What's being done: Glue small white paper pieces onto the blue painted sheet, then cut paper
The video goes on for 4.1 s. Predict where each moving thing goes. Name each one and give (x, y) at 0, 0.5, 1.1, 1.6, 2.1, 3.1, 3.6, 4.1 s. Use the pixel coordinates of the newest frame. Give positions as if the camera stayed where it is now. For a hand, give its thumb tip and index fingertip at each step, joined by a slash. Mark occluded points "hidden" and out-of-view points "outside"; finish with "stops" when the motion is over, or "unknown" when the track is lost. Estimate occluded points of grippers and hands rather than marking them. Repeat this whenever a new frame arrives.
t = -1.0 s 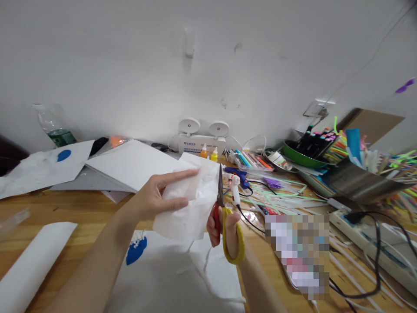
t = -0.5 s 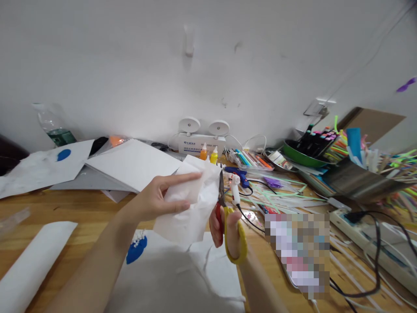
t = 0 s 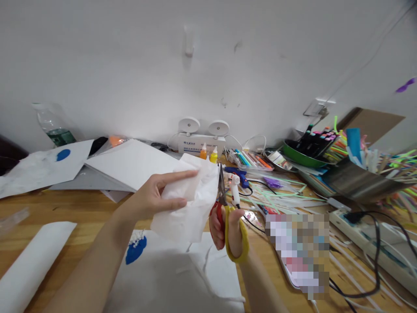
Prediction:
white tissue paper sheet: (188, 199) (186, 203) (183, 204) (181, 200) (178, 200) (161, 186) (191, 226) (191, 242)
scissors with red and yellow handles: (224, 209) (226, 207) (224, 207) (226, 205) (227, 204) (227, 258) (266, 214) (251, 218)
left hand: (189, 202)/(197, 173) (187, 205)/(196, 177) (181, 206)/(194, 180) (180, 200)/(190, 173) (175, 198)/(186, 172) (154, 186)/(161, 153) (185, 227)/(198, 186) (177, 292)/(194, 236)
right hand: (238, 210)/(218, 228) (237, 208)/(219, 228) (245, 210)/(214, 228) (245, 208)/(219, 228) (245, 205)/(220, 225) (254, 246)/(211, 268) (226, 209)/(230, 214) (215, 213)/(222, 218)

